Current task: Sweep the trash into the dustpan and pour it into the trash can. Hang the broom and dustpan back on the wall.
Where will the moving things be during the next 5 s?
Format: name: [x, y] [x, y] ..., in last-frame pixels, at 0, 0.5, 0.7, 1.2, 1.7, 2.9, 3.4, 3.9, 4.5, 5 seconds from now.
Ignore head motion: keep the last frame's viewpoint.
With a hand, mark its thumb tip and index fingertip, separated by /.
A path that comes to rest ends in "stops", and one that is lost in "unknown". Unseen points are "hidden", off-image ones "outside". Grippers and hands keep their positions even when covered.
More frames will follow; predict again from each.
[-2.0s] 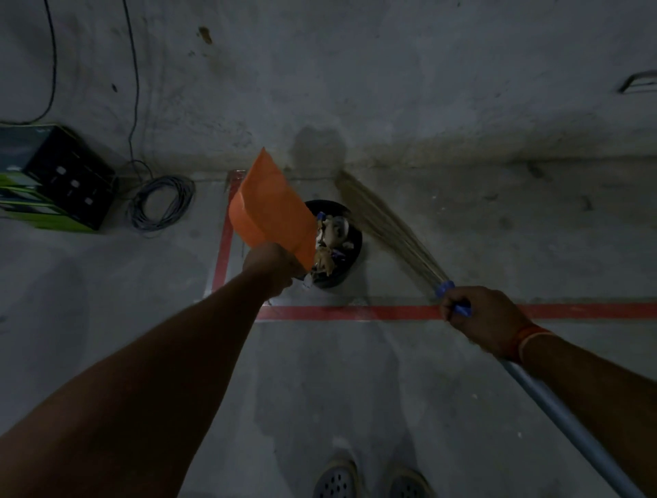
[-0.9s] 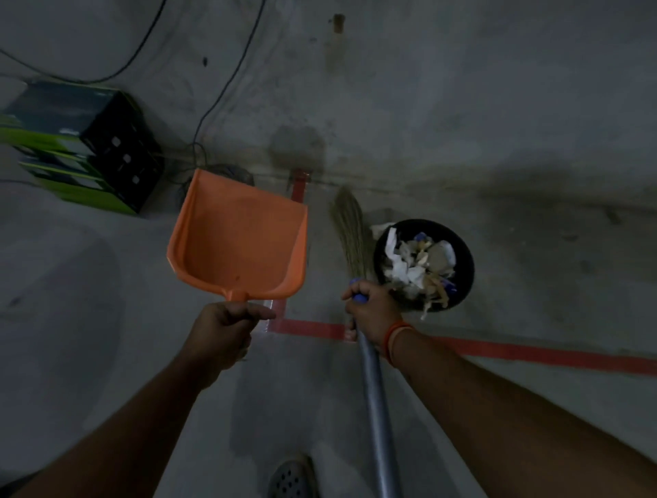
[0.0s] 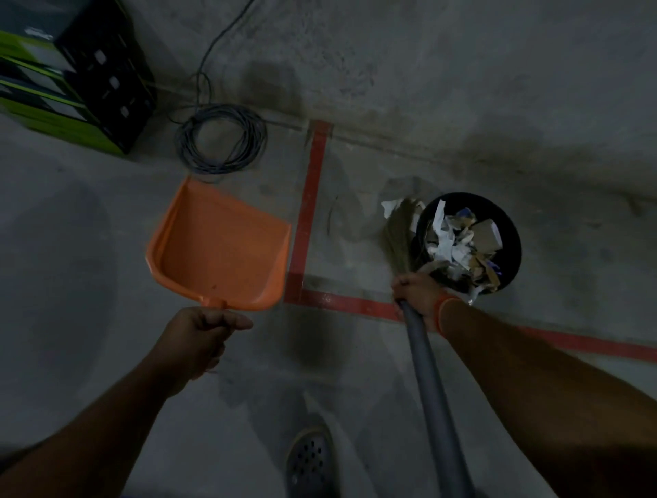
orange plastic dustpan: [223, 249] [270, 343] [286, 363] [316, 355] [329, 338] [458, 301] [560, 294] outside hidden hidden
grass broom with metal handle: [408, 293] [443, 370] [473, 385] [469, 333] [472, 341] outside outside outside outside hidden
crumpled white paper: [398, 211] [395, 275] [386, 304] [373, 291] [354, 299] [507, 245] [630, 286] outside stops
left hand: [225, 324]/[244, 327] [275, 424]/[297, 421] [293, 445]/[316, 441] [323, 410]/[340, 405] [335, 387]/[350, 378] [455, 401]/[471, 393] [531, 374]/[564, 386] [607, 419]/[640, 432] outside unknown
right hand: [399, 298]/[396, 292] [446, 394]/[440, 384] [482, 418]/[477, 411] [473, 353]/[467, 354] [495, 360]/[490, 361] outside outside outside unknown

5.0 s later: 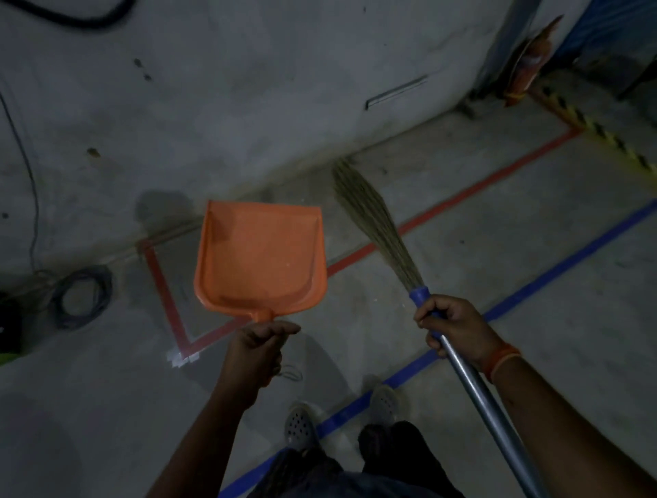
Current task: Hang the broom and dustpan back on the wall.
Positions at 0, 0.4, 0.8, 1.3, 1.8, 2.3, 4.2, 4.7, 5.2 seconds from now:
orange plastic dustpan: [261, 260] [342, 199] [488, 147] [583, 55] outside outside outside outside outside
grass broom with metal handle: [421, 298] [499, 274] [602, 232] outside outside outside outside outside outside
left hand: [283, 328]/[295, 331] [365, 269]/[379, 267] [495, 220]/[509, 218] [581, 118]/[598, 115] outside outside outside unknown
right hand: [422, 321]/[421, 321] [492, 299]/[495, 300] [595, 256]/[597, 257] outside outside outside outside outside outside

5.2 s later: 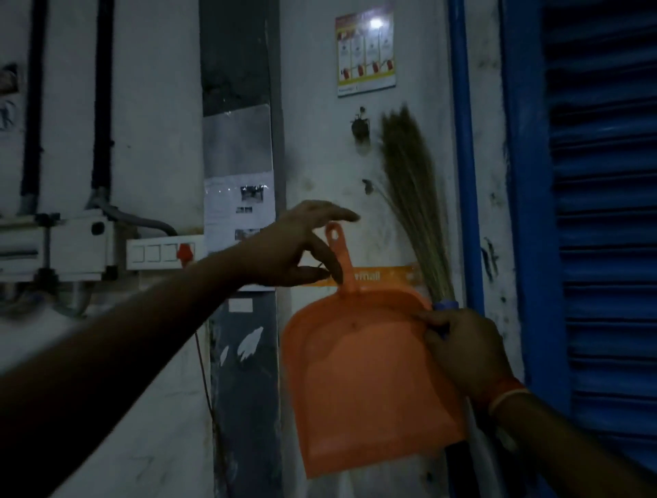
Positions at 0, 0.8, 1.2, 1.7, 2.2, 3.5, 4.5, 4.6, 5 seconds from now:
orange plastic dustpan: [370, 375] [353, 295] [366, 286] [368, 281] [366, 270] [358, 225] [357, 235] [359, 238] [361, 242]
grass broom with metal handle: [446, 310] [420, 231] [433, 226] [436, 224] [434, 214] [413, 174] [414, 186] [416, 190] [420, 203]
left hand: [330, 282]/[340, 281] [307, 245]/[326, 241] [333, 236]/[342, 229] [370, 200]/[362, 178] [338, 149]/[349, 150] [360, 109]/[360, 101] [352, 136]/[359, 124] [353, 140]/[357, 122] [359, 152]/[346, 125]
right hand: [424, 325]/[414, 308] [398, 253]/[390, 244] [418, 246]/[404, 235] [419, 243]/[406, 231] [419, 234]/[404, 224] [399, 192]/[390, 181] [403, 204]/[392, 193] [403, 207]/[393, 197] [397, 217]/[396, 209]

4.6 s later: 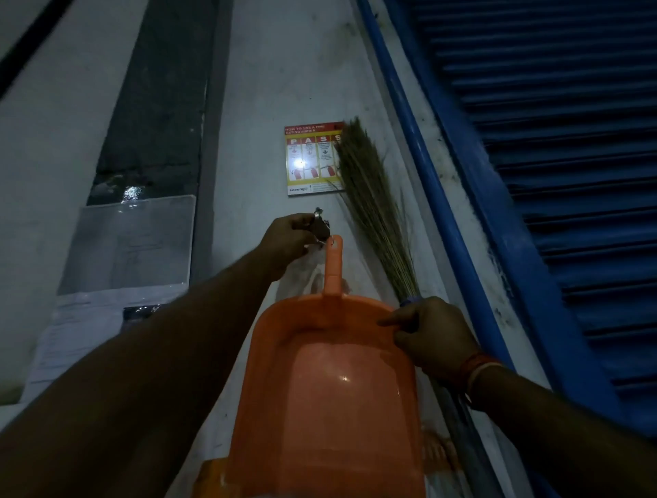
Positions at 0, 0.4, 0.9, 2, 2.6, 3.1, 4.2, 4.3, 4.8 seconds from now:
orange plastic dustpan: [328, 388] [334, 395] [348, 388] stops
grass broom with metal handle: [413, 306] [424, 326] [468, 311] outside hidden hidden hidden hidden outside
left hand: [312, 241]/[316, 220] [324, 255]/[303, 222] [307, 288]/[299, 266] outside unknown
right hand: [397, 333]/[380, 318] [393, 349]/[389, 336] [424, 328]/[421, 321] outside unknown

